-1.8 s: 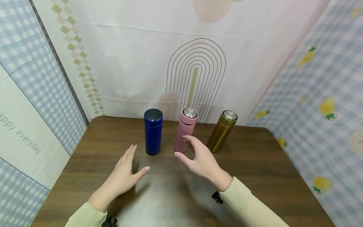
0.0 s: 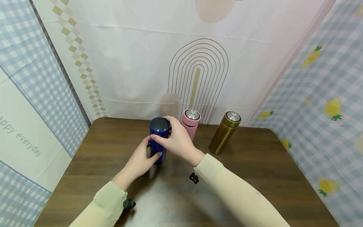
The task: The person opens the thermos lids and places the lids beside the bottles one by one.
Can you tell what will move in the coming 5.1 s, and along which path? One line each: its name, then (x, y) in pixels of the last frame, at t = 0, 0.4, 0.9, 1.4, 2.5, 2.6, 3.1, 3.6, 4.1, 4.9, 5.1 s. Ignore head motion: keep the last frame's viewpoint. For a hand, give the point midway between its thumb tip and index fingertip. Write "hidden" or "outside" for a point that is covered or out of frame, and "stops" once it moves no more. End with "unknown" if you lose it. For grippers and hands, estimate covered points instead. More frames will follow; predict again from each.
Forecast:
blue thermos bottle: (158, 147) (158, 146) (155, 155) (156, 162) (157, 162) (157, 162) (159, 162) (159, 164) (158, 166) (161, 169) (161, 169)
blue thermos lid: (159, 125) (171, 128) (178, 141) (179, 144) (182, 145) (182, 145) (181, 146) (180, 147) (181, 149) stops
left hand: (158, 143) (161, 149) (153, 156) (158, 165) (158, 164) (158, 164) (160, 163) (161, 168) (163, 170) (166, 174) (166, 174)
right hand: (158, 127) (169, 130) (176, 139) (177, 143) (176, 143) (176, 143) (176, 144) (174, 146) (174, 147) (175, 151) (174, 151)

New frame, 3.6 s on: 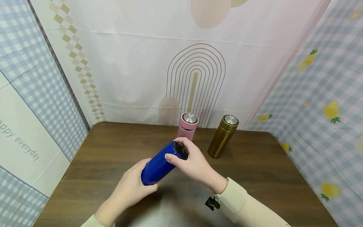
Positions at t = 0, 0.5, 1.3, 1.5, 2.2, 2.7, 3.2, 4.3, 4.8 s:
left hand: (158, 171) (160, 174) (163, 178) (163, 178) (162, 172) (157, 168) (156, 171) (161, 174) (159, 173)

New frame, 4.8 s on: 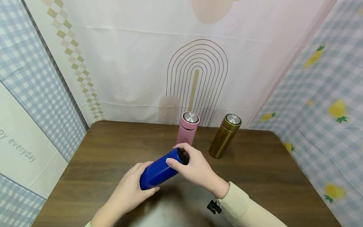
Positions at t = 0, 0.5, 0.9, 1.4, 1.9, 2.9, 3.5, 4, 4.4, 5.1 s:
blue thermos lid: (179, 158) (178, 161) (178, 159) (176, 158) (177, 162) (177, 166) (177, 167) (177, 169) (177, 168) (180, 170)
left hand: (159, 175) (157, 178) (157, 176) (153, 172) (152, 174) (150, 175) (152, 177) (154, 179) stops
right hand: (172, 155) (172, 158) (174, 157) (176, 152) (176, 160) (178, 161) (177, 159) (177, 163) (175, 163) (177, 170)

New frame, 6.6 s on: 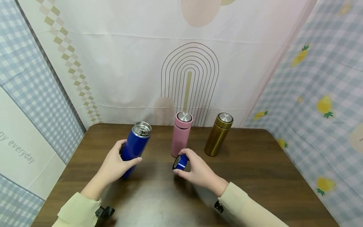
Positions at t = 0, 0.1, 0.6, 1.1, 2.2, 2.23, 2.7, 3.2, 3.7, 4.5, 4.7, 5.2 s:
blue thermos bottle: (134, 147) (136, 146) (140, 142) (138, 138) stops
blue thermos lid: (180, 163) (176, 164) (165, 168) (157, 170) (155, 173) (155, 173) (155, 173) (155, 173) (155, 173) (155, 173) (155, 173) hidden
pink thermos bottle: (180, 139) (180, 139) (180, 139) (180, 139) (180, 139) (180, 139) (180, 139) (180, 139) (180, 139) (180, 141) (180, 143) (174, 152)
pink thermos lid: (184, 119) (184, 119) (184, 119) (184, 119) (184, 119) (184, 119) (184, 119) (184, 119) (184, 119) (184, 120) (184, 123) (195, 136)
left hand: (137, 149) (139, 147) (142, 143) (140, 139) (138, 143) (138, 144) (145, 158) (157, 153) (171, 145) (178, 141) (179, 142) (176, 152)
right hand: (178, 163) (175, 163) (166, 168) (158, 169) (177, 164) (179, 164) (193, 155) (197, 145) (194, 128) (182, 122) (183, 124) (186, 131)

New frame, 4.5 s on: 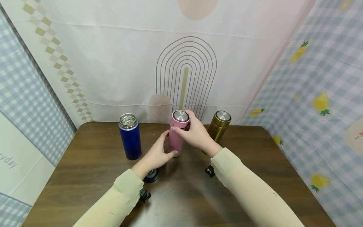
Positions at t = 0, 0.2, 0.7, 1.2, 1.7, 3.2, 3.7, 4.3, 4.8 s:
pink thermos bottle: (176, 141) (176, 143) (171, 152) (169, 163) (160, 179) (159, 172) (154, 172) stops
pink thermos lid: (180, 119) (180, 121) (193, 136) (185, 146) (182, 159) (177, 158) (172, 158) (176, 159) (176, 161)
left hand: (174, 140) (175, 141) (172, 153) (167, 167) (166, 183) (163, 175) (157, 175) (158, 172) (158, 172)
right hand: (179, 121) (179, 123) (183, 132) (179, 142) (174, 156) (175, 153) (174, 153) (177, 150) (175, 157)

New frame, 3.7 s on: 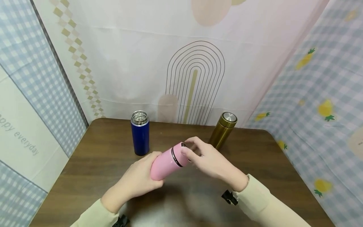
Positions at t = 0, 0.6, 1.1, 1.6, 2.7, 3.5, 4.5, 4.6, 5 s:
pink thermos lid: (181, 154) (185, 155) (184, 156) (186, 160) (186, 162) (183, 155) (194, 148) (195, 148) (198, 151)
right hand: (183, 149) (186, 146) (184, 152) (186, 156) (185, 157) (185, 156) (193, 147) (194, 148) (197, 151)

